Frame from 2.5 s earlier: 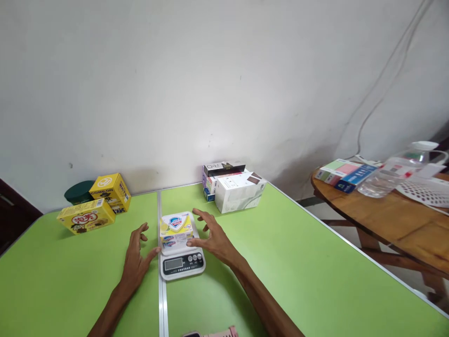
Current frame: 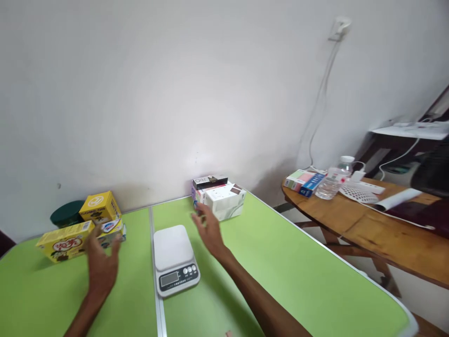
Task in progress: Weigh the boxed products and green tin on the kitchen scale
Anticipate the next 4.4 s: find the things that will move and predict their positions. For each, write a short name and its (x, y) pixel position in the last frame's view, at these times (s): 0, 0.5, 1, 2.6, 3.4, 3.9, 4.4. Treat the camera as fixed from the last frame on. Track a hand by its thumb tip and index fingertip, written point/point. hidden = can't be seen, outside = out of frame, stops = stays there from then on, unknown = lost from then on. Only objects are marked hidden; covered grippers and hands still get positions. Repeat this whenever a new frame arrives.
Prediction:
large white box with brown pictures: (226, 202) (224, 201) (221, 210) (170, 236) (61, 262) stops
right hand: (194, 215)/(194, 205) (246, 203)/(243, 198) (243, 230)/(242, 216) (185, 246)/(187, 226) unknown

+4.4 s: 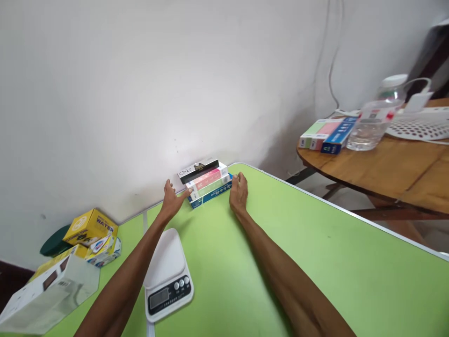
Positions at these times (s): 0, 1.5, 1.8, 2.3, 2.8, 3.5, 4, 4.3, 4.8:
slim black and white R&O box: (199, 170) (180, 190) (154, 248) (161, 259) (154, 264) outside outside stops
left hand: (192, 191)/(170, 179) (162, 207)/(161, 197) (133, 269)/(133, 254) (136, 291)/(126, 267) (139, 297)/(126, 267) outside outside outside (181, 209)/(169, 200)
right hand: (237, 175)/(237, 172) (196, 192)/(199, 172) (171, 250)/(173, 228) (194, 243)/(192, 239) (172, 267)/(182, 245) outside/(81, 297) outside/(63, 318) (137, 287)/(139, 264) (242, 189)/(243, 179)

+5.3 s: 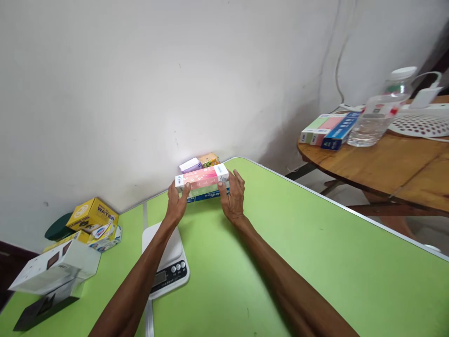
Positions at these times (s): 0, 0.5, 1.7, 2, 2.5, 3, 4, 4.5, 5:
pink toothpaste box: (202, 177) (154, 239) (130, 261) (49, 314) (33, 312) stops
light green toothpaste box: (203, 190) (203, 190) (203, 190) (203, 190) (203, 190) (203, 190) (215, 196) (150, 233) (156, 243)
left hand: (188, 183)/(185, 177) (127, 258)/(130, 242) (102, 298)/(92, 280) outside/(5, 336) (12, 327)/(1, 328) (83, 288)/(66, 267) (200, 201)/(191, 195) (127, 242)/(124, 233) (110, 262)/(118, 247)
right hand: (220, 182)/(224, 169) (176, 248)/(174, 225) (150, 277)/(155, 245) (61, 328)/(79, 285) (39, 336)/(62, 292) (206, 221)/(211, 206) (242, 195)/(235, 192) (171, 236)/(173, 220) (189, 228)/(190, 221)

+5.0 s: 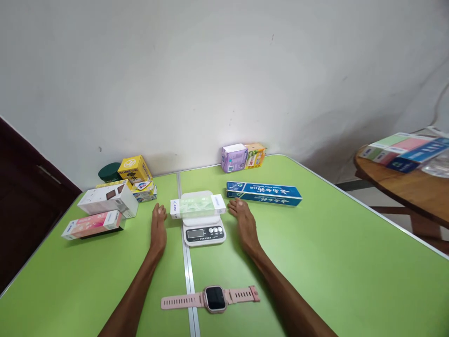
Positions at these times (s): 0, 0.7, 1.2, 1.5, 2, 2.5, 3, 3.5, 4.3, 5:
light green toothpaste box: (198, 206) (198, 207) (109, 221) (86, 223) stops
blue toothpaste box: (264, 194) (264, 194) (264, 194) (264, 194) (264, 194) (262, 191) (249, 183) (197, 204) (204, 206) (129, 212)
left hand: (158, 209)/(158, 201) (179, 219)/(170, 205) (83, 230)/(77, 223) (65, 228)/(62, 225) (91, 241)/(64, 231) (245, 179)/(220, 177) (228, 171)/(212, 172) (162, 203)/(164, 201) (165, 213)/(160, 203) (86, 225)/(84, 218)
right hand: (239, 201)/(231, 197) (226, 212)/(223, 201) (125, 225)/(138, 208) (88, 228)/(108, 209) (152, 225)/(159, 203) (300, 190)/(300, 187) (291, 190)/(288, 181) (232, 201)/(230, 193) (235, 205)/(232, 196) (153, 217)/(162, 198)

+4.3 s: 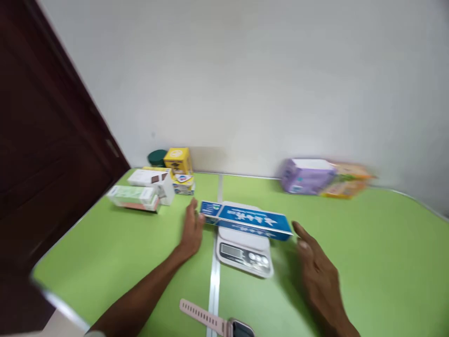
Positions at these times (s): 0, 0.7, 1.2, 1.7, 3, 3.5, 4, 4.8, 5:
blue toothpaste box: (246, 221) (166, 200) (132, 192) (127, 189) stops
purple and white pack: (308, 176) (308, 176) (308, 176) (308, 176) (320, 196) (237, 213) (238, 213) (147, 219) (123, 222)
left hand: (200, 214)/(195, 200) (130, 201)/(129, 193) (108, 190)/(109, 186) (159, 204)/(141, 179) (326, 219)/(304, 192) (238, 232)/(227, 202) (197, 212)/(198, 203) (152, 235)/(137, 211) (129, 230)/(114, 213)
right hand: (296, 238)/(290, 223) (190, 216)/(201, 198) (139, 204)/(155, 188) (246, 219)/(250, 203) unknown

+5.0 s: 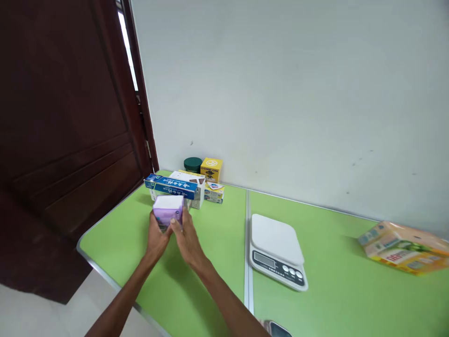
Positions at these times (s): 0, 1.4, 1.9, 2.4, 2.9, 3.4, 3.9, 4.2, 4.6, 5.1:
orange and yellow pack: (405, 248) (407, 242) (417, 261) (292, 230) (280, 230) (280, 230) (286, 230) (255, 222) (192, 217) hidden
left hand: (178, 219)/(162, 202) (445, 279)/(379, 229) (413, 274)/(397, 249) (289, 240)/(281, 219) (255, 221)/(242, 209) (234, 217)/(229, 210) (290, 243)/(270, 213) (256, 233)/(242, 208) (193, 223)/(183, 205) (154, 206)/(143, 199)
right hand: (168, 217)/(178, 201) outside outside/(425, 262) (334, 246)/(308, 227) (341, 254)/(321, 243) (349, 261)/(326, 249) (298, 237)/(289, 229) (259, 224)/(256, 222) (194, 221)/(194, 211) unknown

